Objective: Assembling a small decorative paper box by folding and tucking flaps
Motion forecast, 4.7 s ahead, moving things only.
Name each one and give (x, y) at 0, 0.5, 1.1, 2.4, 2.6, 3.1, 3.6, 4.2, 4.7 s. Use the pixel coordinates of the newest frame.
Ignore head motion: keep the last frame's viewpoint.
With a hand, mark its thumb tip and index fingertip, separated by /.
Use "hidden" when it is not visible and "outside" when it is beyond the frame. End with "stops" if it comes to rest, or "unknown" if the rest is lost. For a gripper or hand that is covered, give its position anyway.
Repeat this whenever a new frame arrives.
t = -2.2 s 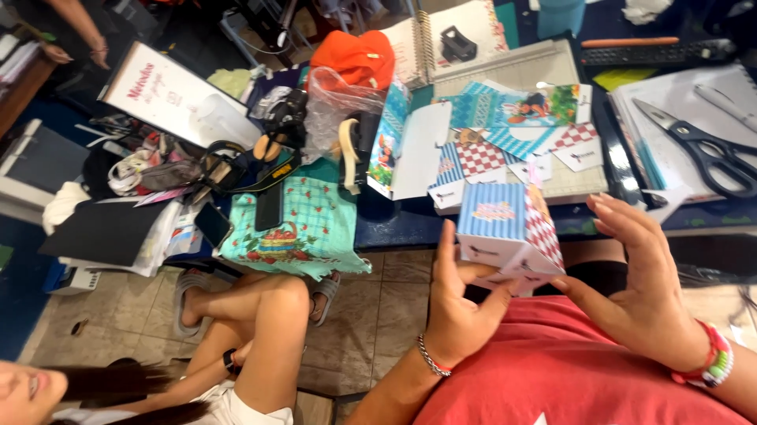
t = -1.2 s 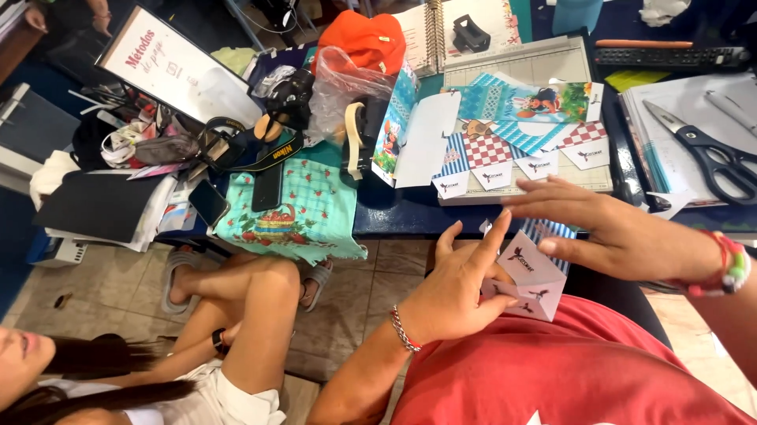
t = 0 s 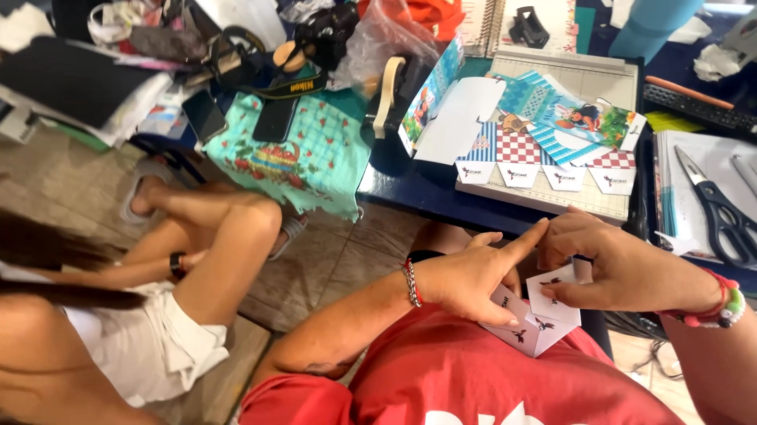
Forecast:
striped and checkered paper box: (546, 301) (533, 313) (520, 309) (539, 290) (540, 248) (563, 242) stops
left hand: (515, 325)/(544, 220) (512, 328)/(540, 228) (526, 325)/(532, 222) (533, 315)/(537, 262) (535, 268)/(519, 223) (518, 240)/(535, 217) (544, 268)/(541, 219) (538, 261)/(538, 219) (529, 256)/(539, 220)
right hand: (546, 292)/(551, 287) (528, 302)/(516, 295) (522, 292)/(518, 277) (563, 288)/(566, 263) (533, 324)/(555, 262) (545, 294)/(569, 266) (553, 295)/(570, 268) (547, 298)/(570, 272) (548, 297)/(573, 272)

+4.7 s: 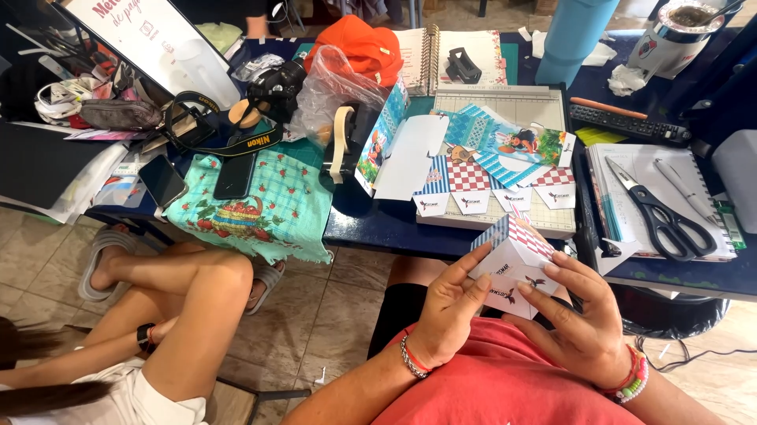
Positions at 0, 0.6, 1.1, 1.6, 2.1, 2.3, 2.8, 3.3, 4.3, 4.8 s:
striped and checkered paper box: (516, 261) (515, 259) (516, 257) (513, 252) (511, 256) (512, 254) (513, 257) (511, 257) (533, 259) (534, 264)
left hand: (485, 281)/(490, 245) (491, 276)/(492, 243) (501, 285)/(493, 245) (503, 294)/(492, 242) (477, 265)/(490, 236) (477, 264)/(490, 236) (484, 268)/(489, 235) (479, 263)/(484, 234) (492, 264)/(502, 236) (504, 268)/(500, 237)
right hand: (511, 318)/(526, 291) (509, 314)/(518, 293) (518, 317)/(519, 299) (521, 316)/(519, 298) (518, 316)/(512, 299) (519, 316)/(511, 300) (513, 315)/(503, 300) (517, 312)/(503, 299) (522, 316)/(537, 307) (525, 310)/(532, 299)

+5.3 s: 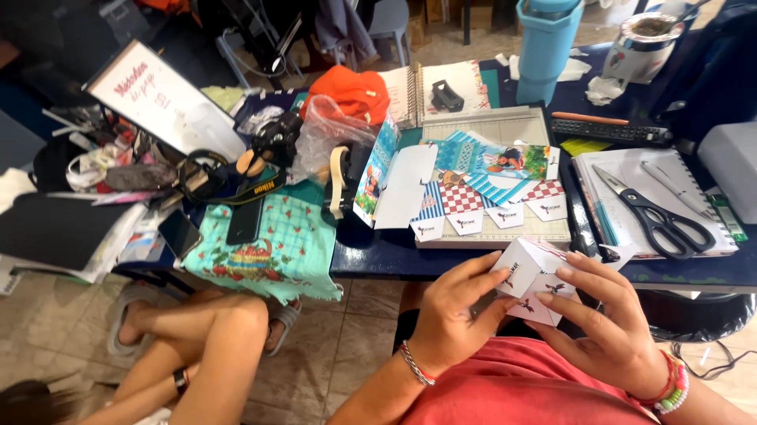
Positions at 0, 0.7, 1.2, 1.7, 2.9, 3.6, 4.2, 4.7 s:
striped and checkered paper box: (532, 277) (533, 279) (531, 280) (528, 282) (521, 297) (519, 312) (523, 314) (523, 318)
left hand: (512, 300)/(507, 271) (508, 298)/(522, 282) (506, 297)/(514, 282) (506, 302)/(514, 287) (504, 314)/(514, 301) (491, 320)/(512, 304) (498, 337)/(513, 297) (495, 358)/(505, 291)
right hand: (533, 323)/(550, 298) (531, 325)/(546, 304) (529, 327)/(545, 310) (529, 328)/(543, 311) (539, 348)/(539, 319) (544, 364)/(541, 332) (539, 361)/(534, 321) (547, 367)/(532, 329)

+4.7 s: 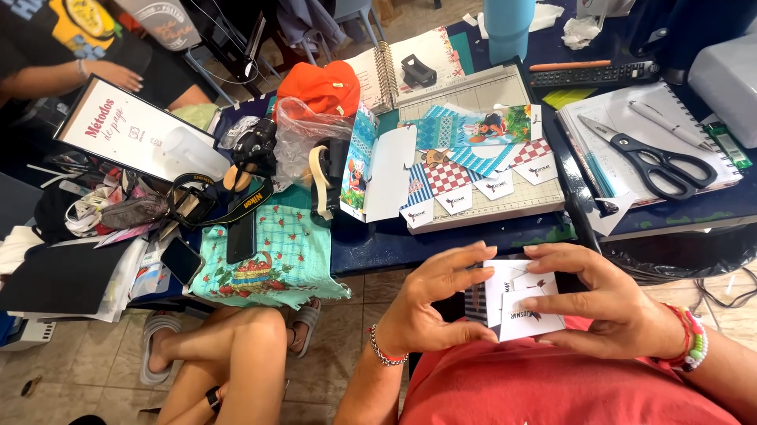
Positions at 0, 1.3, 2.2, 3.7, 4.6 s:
striped and checkered paper box: (516, 296) (523, 289) (522, 265) (517, 278) (517, 289)
left hand: (492, 342)/(492, 273) (514, 333)/(515, 286) (523, 319)/(520, 282) (517, 331)/(509, 274) (507, 326)/(494, 267)
right hand: (549, 340)/(528, 305) (569, 330)/(556, 308) (570, 303)/(568, 294) (547, 311)/(549, 288) (582, 372)/(546, 315)

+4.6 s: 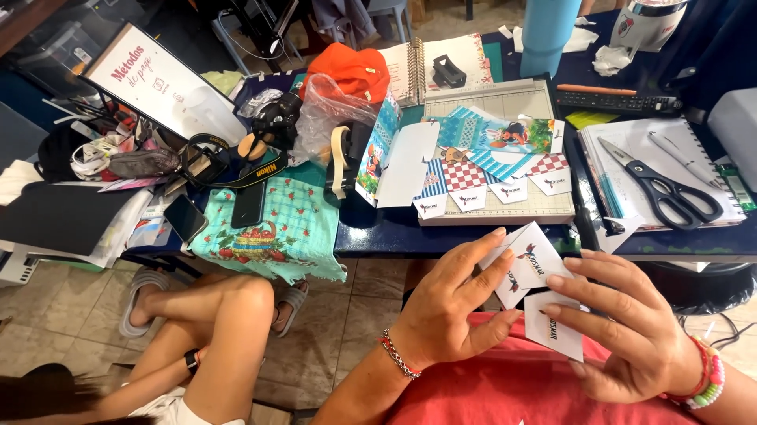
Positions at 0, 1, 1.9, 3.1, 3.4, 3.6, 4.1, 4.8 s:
striped and checkered paper box: (530, 281) (536, 283) (531, 277) (520, 200) (525, 204) (529, 213) (529, 232) (539, 253)
left hand: (516, 314)/(512, 256) (514, 315)/(516, 259) (527, 322)/(514, 257) (521, 238)/(499, 200) (516, 239)/(500, 190) (512, 254)/(495, 195) (511, 267)/(507, 228) (522, 289)/(521, 258)
right hand: (580, 367)/(553, 311) (589, 359)/(574, 295) (536, 333)/(545, 288) (533, 240)/(541, 209) (552, 251)/(537, 216) (550, 262)/(536, 225) (553, 273)/(539, 243) (557, 299)/(552, 271)

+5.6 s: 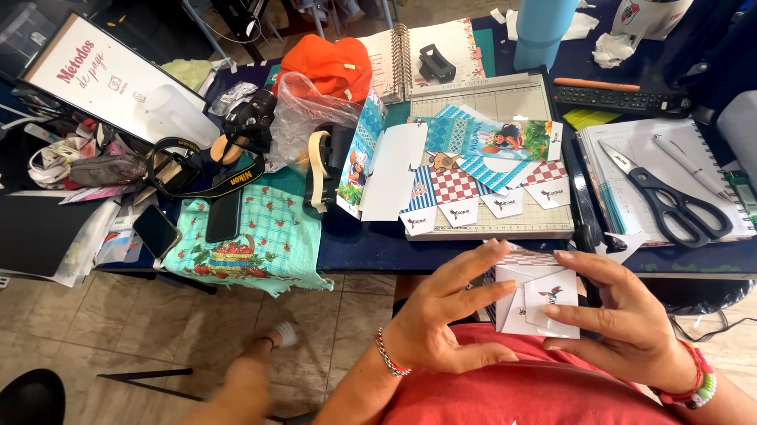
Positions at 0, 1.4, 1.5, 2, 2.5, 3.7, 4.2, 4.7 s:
striped and checkered paper box: (535, 294) (529, 307) (529, 306) (533, 306) (528, 308) (518, 283) (516, 280) (505, 278)
left hand: (514, 357)/(513, 288) (480, 336)/(502, 324) (481, 337)/(501, 328) (509, 355)/(505, 303) (505, 352)/(498, 289) (493, 321)/(490, 301) (528, 337)/(479, 283) (455, 295)/(427, 264)
right hand: (552, 345)/(552, 309) (579, 362)/(568, 309) (581, 359)/(566, 308) (555, 363)/(553, 306) (550, 375)/(561, 306) (523, 333)/(555, 274) (546, 314)/(570, 257) (548, 299)/(557, 244)

